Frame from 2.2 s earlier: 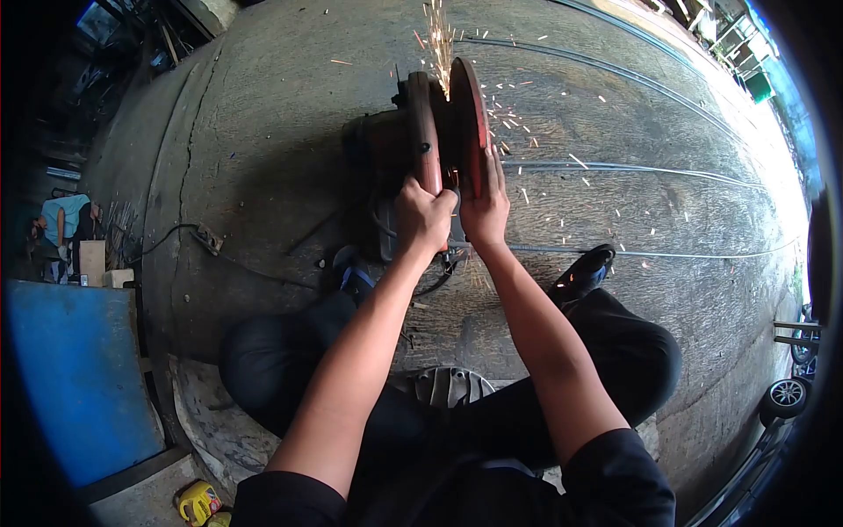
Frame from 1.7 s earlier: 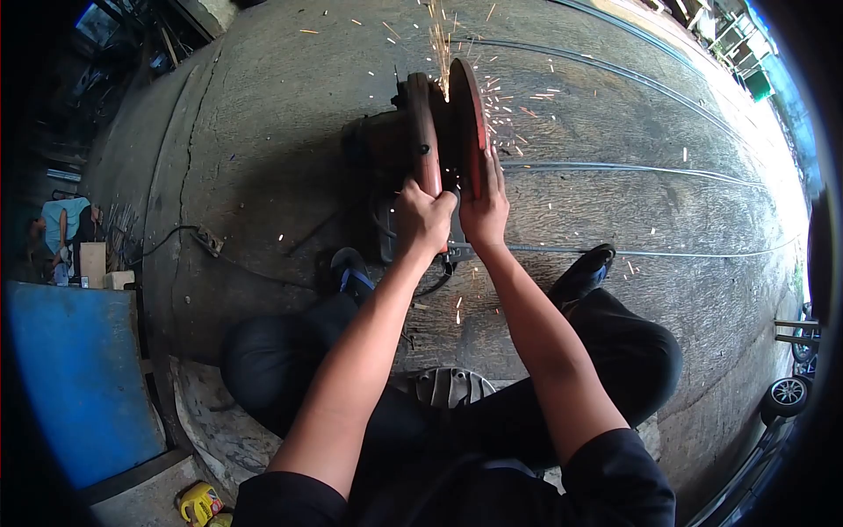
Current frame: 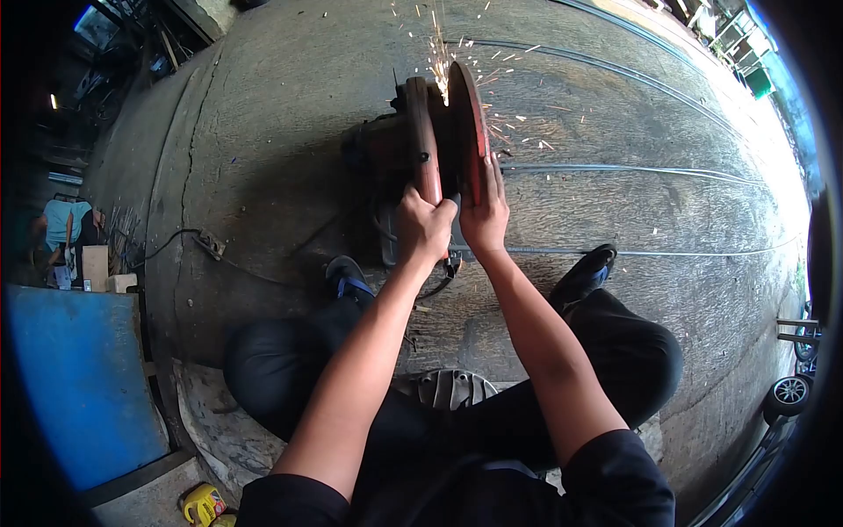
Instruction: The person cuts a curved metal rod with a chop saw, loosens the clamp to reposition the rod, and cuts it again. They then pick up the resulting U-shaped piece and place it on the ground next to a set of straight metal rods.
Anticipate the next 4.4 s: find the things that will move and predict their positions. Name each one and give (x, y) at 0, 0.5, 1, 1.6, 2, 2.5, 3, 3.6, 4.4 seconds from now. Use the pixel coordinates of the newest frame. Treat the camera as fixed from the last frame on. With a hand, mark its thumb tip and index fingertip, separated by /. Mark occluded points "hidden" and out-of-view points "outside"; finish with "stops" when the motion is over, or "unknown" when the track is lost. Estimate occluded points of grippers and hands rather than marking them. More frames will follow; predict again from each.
red chop saw: (429, 136) (430, 145) (421, 115) (419, 94) (421, 99) (421, 100) (421, 103) (423, 109) (423, 113)
left hand: (446, 203)/(435, 199) (447, 215)/(430, 206) (443, 132)/(438, 141) (436, 60)/(430, 64) (436, 61)/(428, 60) (438, 62)/(429, 66) (437, 64)/(429, 67) (438, 69)/(431, 72) (438, 71)/(431, 76)
right hand: (473, 185)/(487, 156) (470, 197)/(486, 169) (519, 238)/(521, 235) (453, 262)/(439, 263) (456, 265)/(447, 265) (450, 259)/(447, 260) (460, 258)/(442, 269) (438, 268)/(444, 264) (440, 261)/(436, 270)

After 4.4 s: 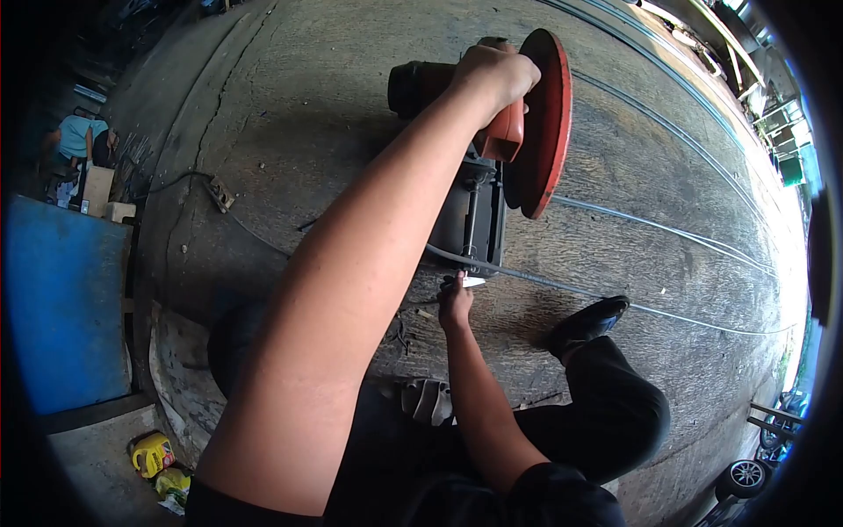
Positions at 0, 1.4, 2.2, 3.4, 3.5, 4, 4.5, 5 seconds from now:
left hand: (531, 84)/(521, 86) (532, 83)/(523, 90) (535, 88)/(526, 95) (532, 86)/(523, 92) (535, 92)/(525, 96) (532, 90)/(524, 95) (534, 92)/(526, 95) (468, 101)/(462, 105)
right hand: (458, 272)/(451, 280) (463, 285)/(452, 283) (365, 341)/(369, 339) (461, 291)/(463, 286) (394, 335)/(398, 333) (436, 291)/(459, 287) (454, 291)/(479, 285) (488, 295)/(486, 292)

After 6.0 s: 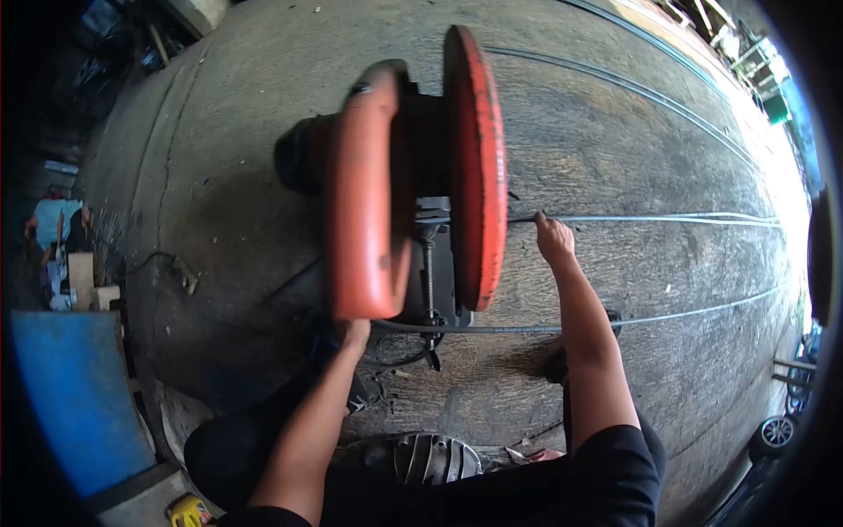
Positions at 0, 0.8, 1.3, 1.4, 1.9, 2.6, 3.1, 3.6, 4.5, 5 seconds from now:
red chop saw: (408, 165) (408, 165) (408, 165) (408, 165) (408, 165) (408, 165) (404, 155) (382, 95) (401, 106) (401, 106)
curved metal rod: (485, 329) (494, 325) (489, 329) (487, 331) (480, 330) (442, 386) (445, 339) (466, 327) (455, 260) (449, 219)
left hand: (352, 293)/(356, 298) (352, 291)/(362, 301) (337, 275)/(352, 278) (348, 275)/(358, 280) (317, 275)/(321, 280) (267, 345)/(261, 349) (364, 220)/(381, 190) outside (318, 276)/(316, 298) (334, 231)/(335, 249)
right hand: (545, 225)/(543, 221) (584, 226)/(582, 226) (556, 261)/(559, 265) (545, 290)/(559, 302) (552, 338)/(568, 332) (555, 379)/(574, 372) (550, 366)/(568, 361) (581, 353)/(596, 348) (558, 265)/(573, 271) (553, 226)/(568, 236)

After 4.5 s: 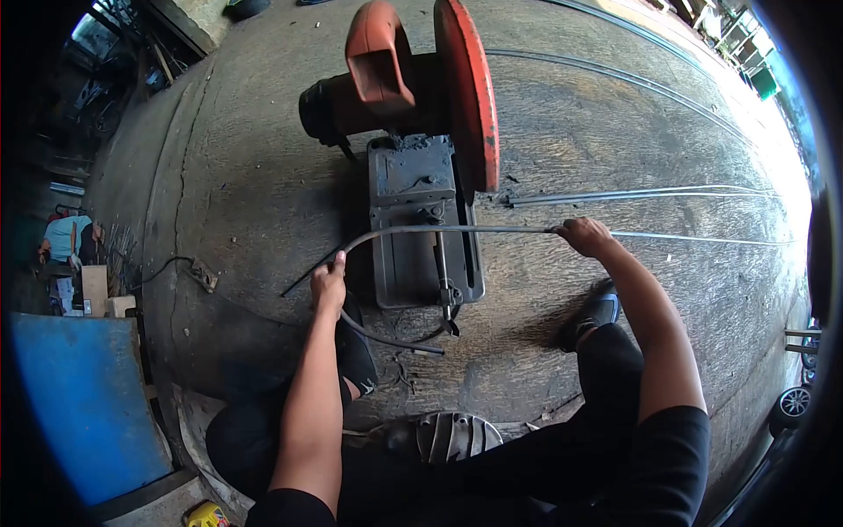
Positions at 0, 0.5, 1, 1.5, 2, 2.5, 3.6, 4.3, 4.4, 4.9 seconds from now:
curved metal rod: (464, 228) (454, 200) (454, 205) (449, 206) (458, 204) (475, 205) stops
left hand: (340, 253)/(339, 274) (353, 212)/(355, 228) (353, 218)/(358, 223) (359, 220)/(366, 227) (361, 215)/(367, 221) (356, 240)/(365, 236) (362, 233)/(387, 227) unknown
right hand: (557, 229)/(571, 235) (549, 197)/(565, 207) (534, 216)/(540, 202) (539, 205)/(541, 207) (544, 233)/(546, 227) (443, 335)/(465, 318) (448, 334)/(476, 318) (455, 318)/(462, 324) (463, 320)/(471, 319) (444, 321)/(450, 312)

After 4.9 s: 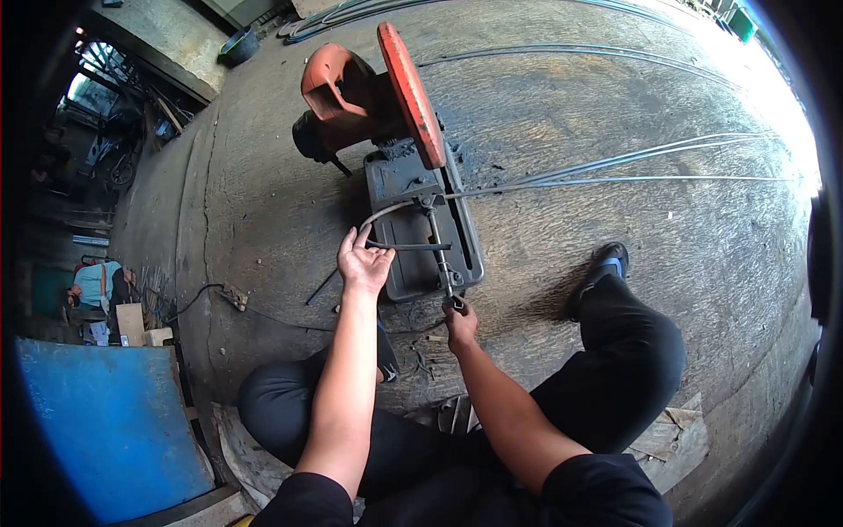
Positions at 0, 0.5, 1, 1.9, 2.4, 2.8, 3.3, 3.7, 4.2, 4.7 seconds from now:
left hand: (350, 229)/(376, 220) (352, 229)/(378, 221) (351, 231)/(377, 224) (360, 237)/(381, 235) (359, 236)/(380, 232) (358, 234)/(379, 230) (362, 237)/(383, 234) (414, 283)/(424, 283) (443, 293)/(457, 296) (446, 294)/(460, 292)
right hand: (447, 302)/(453, 294) (445, 306)/(458, 297) (463, 298)/(451, 299) (448, 306)/(450, 300) (439, 303)/(449, 293) (447, 291)/(450, 301) (459, 285)/(445, 295) (441, 300)/(461, 290) (430, 304)/(449, 298) (440, 305)/(440, 301)

